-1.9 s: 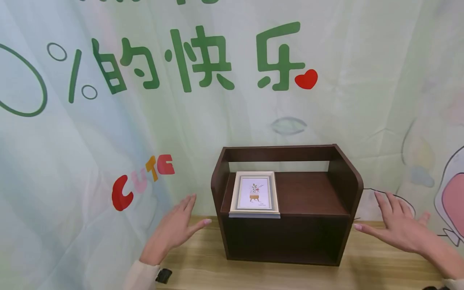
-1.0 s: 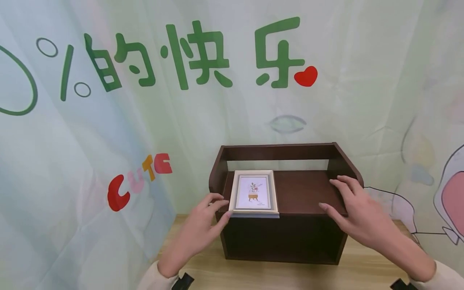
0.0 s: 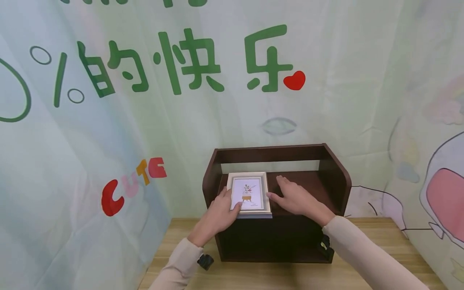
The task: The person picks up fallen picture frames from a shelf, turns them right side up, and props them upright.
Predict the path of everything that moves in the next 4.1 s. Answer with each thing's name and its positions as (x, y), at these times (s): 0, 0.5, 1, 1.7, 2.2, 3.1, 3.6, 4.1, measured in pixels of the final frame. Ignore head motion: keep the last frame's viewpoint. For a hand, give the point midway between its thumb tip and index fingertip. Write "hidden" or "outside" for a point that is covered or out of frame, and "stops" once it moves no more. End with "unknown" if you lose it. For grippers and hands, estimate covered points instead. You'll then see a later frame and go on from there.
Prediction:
cream picture frame with plant illustration: (247, 193) (248, 194) (248, 193) (253, 183) (258, 176) stops
left hand: (228, 195) (222, 198) (221, 195) (222, 185) (230, 179) stops
right hand: (264, 185) (255, 183) (253, 184) (261, 171) (271, 164) (273, 166) (272, 170) (272, 189)

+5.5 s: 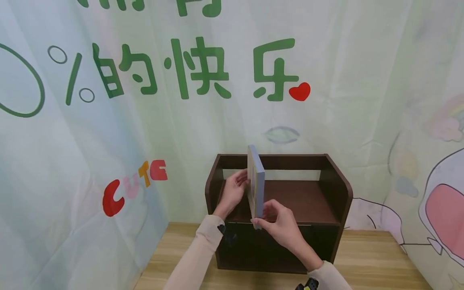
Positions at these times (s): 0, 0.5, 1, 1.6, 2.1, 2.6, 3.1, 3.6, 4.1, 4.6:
cream picture frame with plant illustration: (256, 184) (253, 186) (251, 186) (251, 187) (252, 187) (256, 187) (270, 187) stops
left hand: (242, 174) (241, 173) (238, 160) (245, 174) (245, 174) (253, 172) (275, 173) (281, 174) (284, 175) (280, 170)
right hand: (248, 214) (246, 216) (245, 216) (246, 214) (251, 194) (259, 191) (274, 194) (275, 196) stops

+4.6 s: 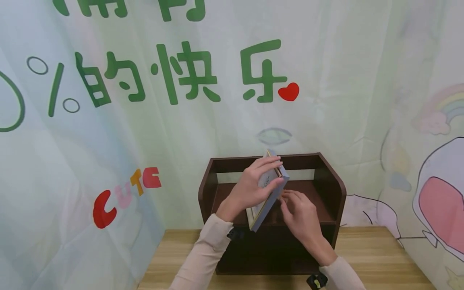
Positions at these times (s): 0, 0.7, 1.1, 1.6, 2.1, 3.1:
cream picture frame with plant illustration: (266, 190) (265, 189) (265, 189) (266, 189) (262, 188) (252, 186)
left hand: (272, 171) (248, 169) (250, 172) (243, 173) (235, 178) (221, 186)
right hand: (271, 197) (270, 186) (270, 184) (274, 179) (278, 170) (263, 161)

